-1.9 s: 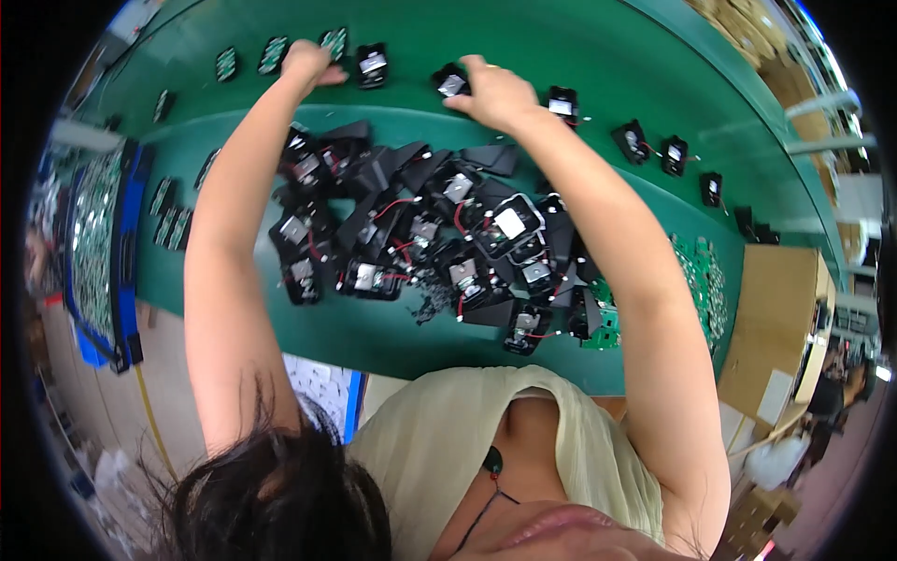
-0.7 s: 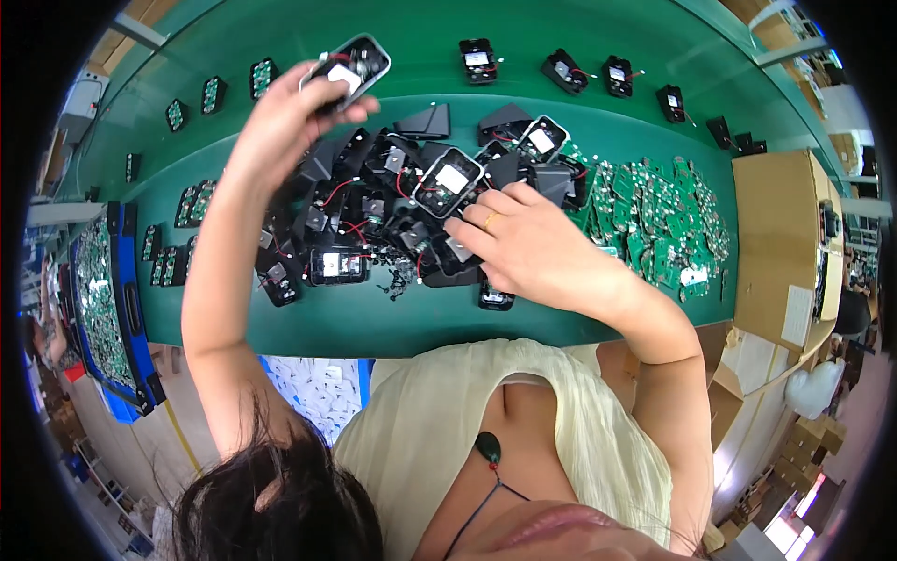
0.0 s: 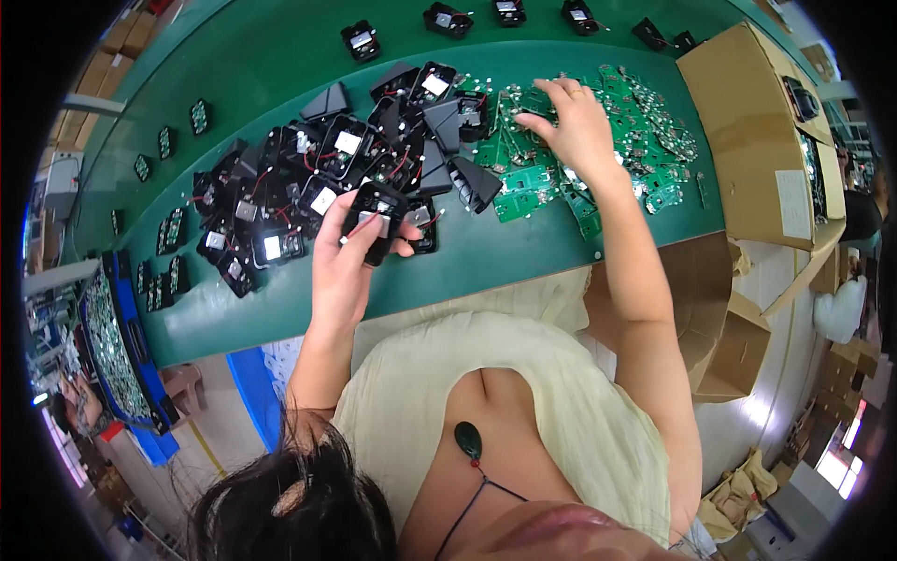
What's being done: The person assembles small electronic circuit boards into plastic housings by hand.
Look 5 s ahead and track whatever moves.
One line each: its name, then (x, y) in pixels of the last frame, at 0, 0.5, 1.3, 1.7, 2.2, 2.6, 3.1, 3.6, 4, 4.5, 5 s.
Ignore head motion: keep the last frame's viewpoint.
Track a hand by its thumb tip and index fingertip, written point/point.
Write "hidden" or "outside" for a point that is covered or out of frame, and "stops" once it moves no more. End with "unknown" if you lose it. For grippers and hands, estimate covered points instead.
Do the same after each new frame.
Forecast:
black plastic housing: (373, 222) (439, 196) (452, 200) (452, 217) (447, 209) (452, 199) (447, 216) (445, 224) (444, 224) (433, 213) (436, 219)
green circuit board: hidden (549, 147) (461, 196) (462, 221) (460, 213) (458, 204) (457, 214) (456, 215) (453, 215) (436, 207) (441, 214)
left hand: (378, 218)/(382, 195) (432, 186)/(436, 177) (446, 199)/(443, 176) (459, 213)/(456, 189) (449, 207)/(462, 193) (460, 209)/(458, 197) (461, 228)/(445, 181) (459, 235)/(439, 183) (455, 235)/(437, 185) (441, 229)/(420, 183) (446, 240)/(429, 195)
right hand: (525, 113)/(542, 82) (550, 160)/(557, 147) (484, 222)/(501, 198) (475, 226)/(482, 185) (487, 204)/(492, 198) (486, 208)/(489, 199) (486, 214)/(490, 206) (487, 224)/(482, 213) (487, 237)/(473, 216) (459, 227)/(453, 211) (460, 228)/(462, 217)

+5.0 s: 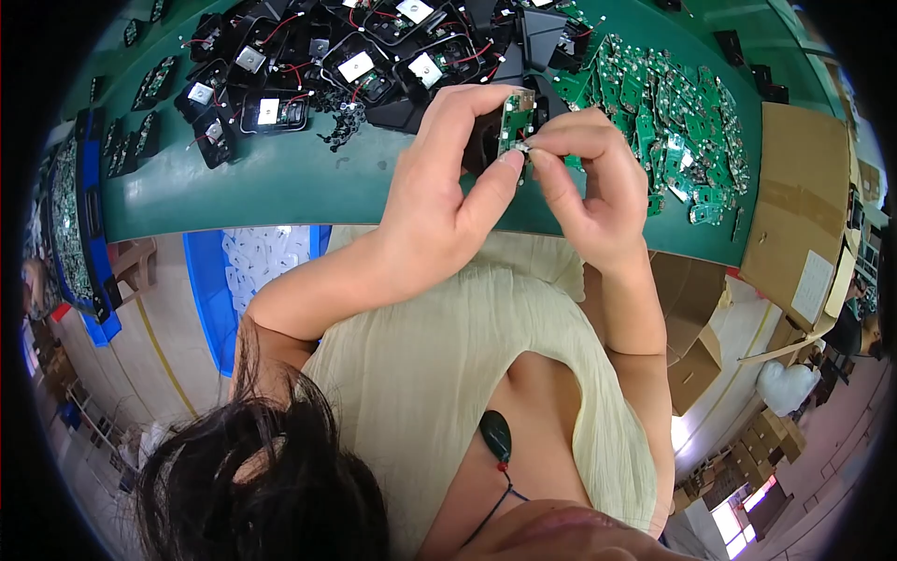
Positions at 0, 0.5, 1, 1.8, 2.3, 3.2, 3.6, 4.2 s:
black plastic housing: (498, 132) (494, 136) (494, 123) (511, 162) (498, 133) (509, 142) stops
green circuit board: (517, 129) (508, 133) (504, 121) (493, 211) (495, 192) (525, 145) stops
left hand: (512, 162)/(512, 101) (499, 163)/(505, 101) (509, 144)/(510, 89) (529, 167)/(533, 145) (496, 147)/(501, 107) (489, 129)/(506, 84) (505, 149)/(514, 95) (510, 159)/(508, 99)
right hand: (531, 154)/(544, 144) (519, 153)/(532, 142) (511, 167)/(538, 122) (496, 238)/(519, 188) (529, 204)/(524, 172) (545, 177)/(545, 141) (541, 176)/(539, 145) (545, 181)/(542, 149)

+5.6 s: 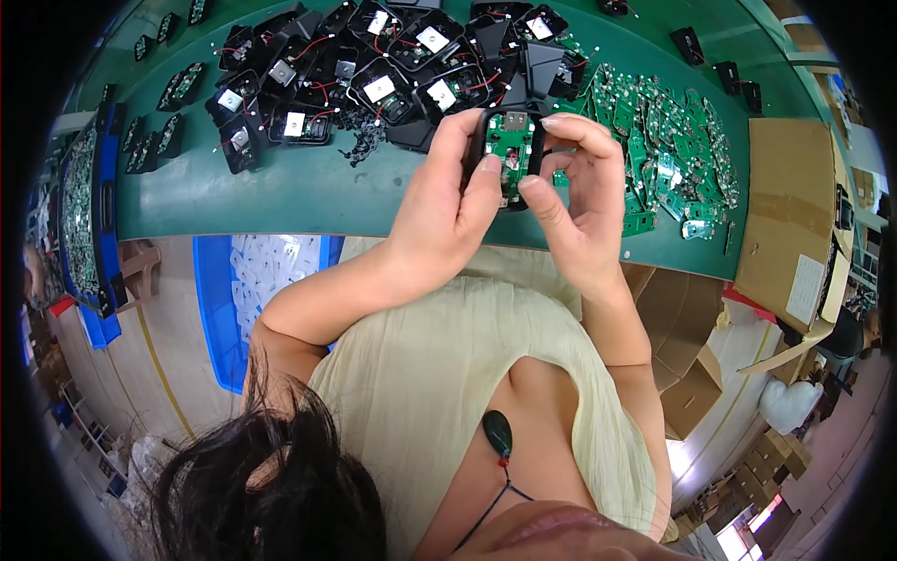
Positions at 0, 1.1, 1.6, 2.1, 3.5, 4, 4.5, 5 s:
black plastic housing: (507, 157) (511, 129) (522, 120) (474, 2) outside stops
green circuit board: (509, 156) (515, 126) (524, 116) (491, 7) outside stops
black plastic housing: hidden hidden hidden outside (368, 29) (469, 158) (521, 127) (521, 125)
green circuit board: hidden hidden hidden hidden hidden (659, 90) (647, 92) (581, 120)
left hand: (494, 155)/(496, 112) (504, 110)/(507, 112) (519, 106)/(515, 103) (499, 19)/outside (353, 10)/outside (459, 153)/(477, 127) (513, 116)/(515, 104) (522, 115)/(519, 99)
right hand: (516, 181)/(550, 123) (532, 113)/(535, 104) (527, 113)/(549, 96) (503, 28)/outside (428, 47)/(403, 23) (664, 97)/(666, 84) (659, 104)/(648, 81) (616, 137)/(612, 114)

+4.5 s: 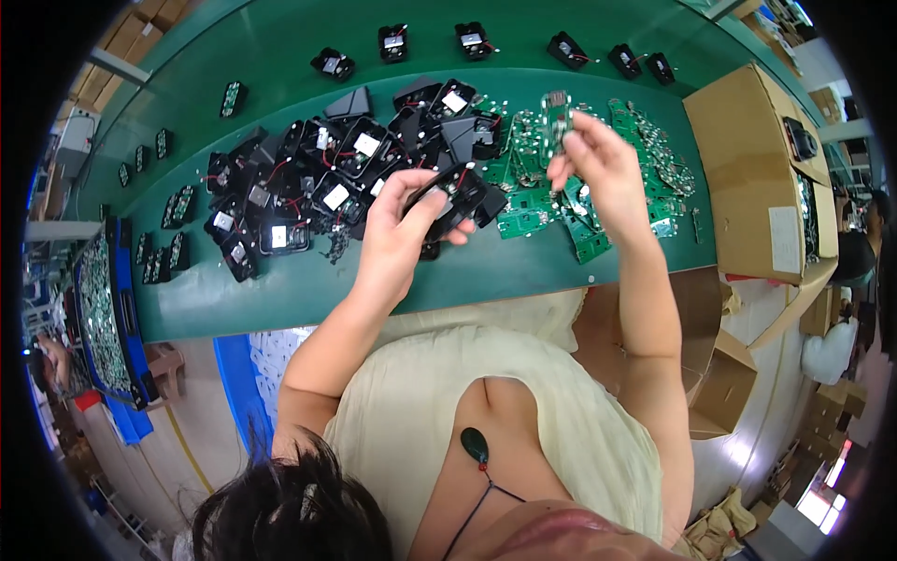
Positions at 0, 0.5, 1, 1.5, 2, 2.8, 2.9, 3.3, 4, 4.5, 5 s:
black plastic housing: (448, 201) (446, 199) (436, 206) (439, 217) (410, 226) (405, 226) (417, 223) (430, 223) (419, 227) (420, 223) (413, 209)
green circuit board: (556, 125) (488, 180) (474, 194) (482, 202) (463, 207) (448, 217) (456, 224) (456, 207) (449, 205) (451, 201) (439, 188)
left hand: (441, 192)/(443, 181) (448, 190)/(443, 175) (456, 198)/(448, 176) (475, 203)/(468, 195) (454, 207)/(454, 188) (443, 210)/(440, 204) (453, 221)/(445, 194) (450, 226)/(431, 186) (442, 226)/(427, 187) (446, 224)/(428, 183) (440, 212)/(420, 175)
right hand: (568, 132)/(557, 114) (519, 185)/(514, 164) (495, 201)/(495, 177) (494, 196)/(489, 184) (477, 190)/(477, 183) (465, 207)/(460, 198) (468, 200)/(468, 188) (480, 214)/(482, 203) (477, 217)/(473, 207) (477, 211)/(469, 198) (459, 207)/(458, 192)

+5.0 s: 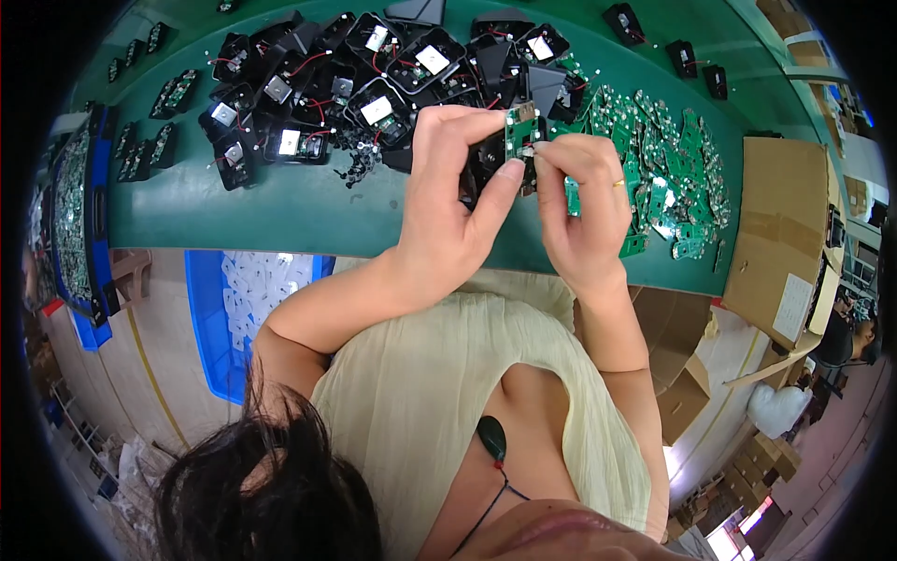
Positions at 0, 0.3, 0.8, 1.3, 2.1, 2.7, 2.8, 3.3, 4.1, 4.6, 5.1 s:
black plastic housing: (493, 161) (509, 158) (485, 219) (499, 162) (496, 182) (462, 225) (452, 236) (396, 307) outside outside outside
green circuit board: (521, 144) (541, 155) (507, 223) (475, 214) (502, 184) (468, 230) (459, 235) (392, 311) outside outside outside
black plastic housing: outside outside outside outside outside outside outside outside outside outside (419, 250)
left hand: (514, 172)/(505, 122) (522, 195)/(520, 126) (483, 199)/(519, 162) (491, 164)/(502, 141) (483, 167)/(514, 140) (503, 204)/(502, 145) (490, 212)/(490, 146) (418, 254)/(421, 203) outside outside (386, 217)/(390, 212)
right hand: (532, 172)/(546, 158) (524, 181)/(570, 113) (521, 243)/(544, 155) (516, 245)/(497, 211) (535, 201)/(526, 177) (528, 208)/(507, 200) (516, 216)/(495, 209) (447, 264)/(452, 198) outside outside (410, 236)/(393, 220)

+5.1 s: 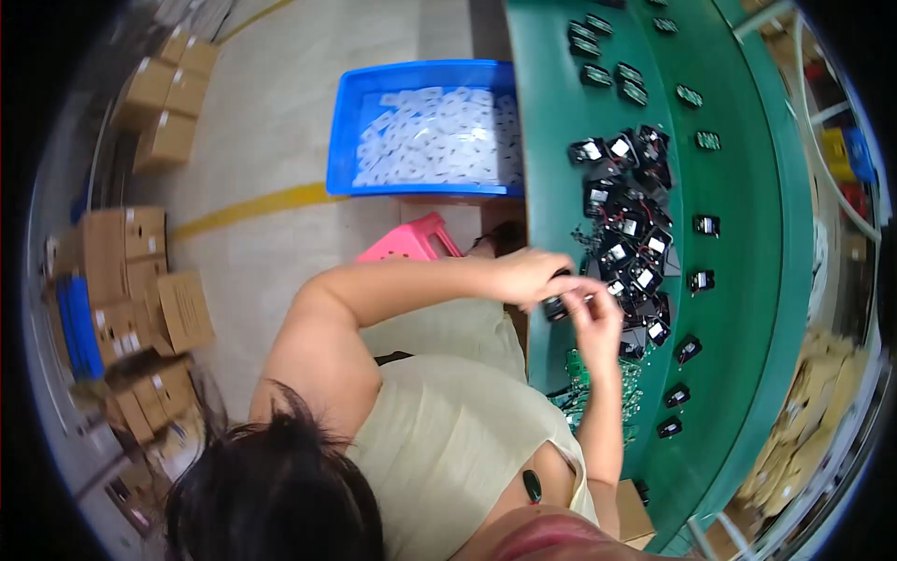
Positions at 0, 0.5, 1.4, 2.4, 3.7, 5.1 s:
black plastic housing: (558, 295) (431, 286) (277, 145) outside outside outside
black housing with fitted circuit board: (598, 24) (598, 24) (598, 24) (598, 24) (598, 24) (614, 79)
left hand: (581, 282)/(572, 274) (441, 279)/(449, 270) (275, 139)/(287, 140) outside outside outside
right hand: (570, 292)/(575, 281) (458, 272)/(460, 269) (300, 113)/(308, 114) (530, 9)/(544, 34) (494, 3)/(491, 14) (594, 105)/(616, 104)

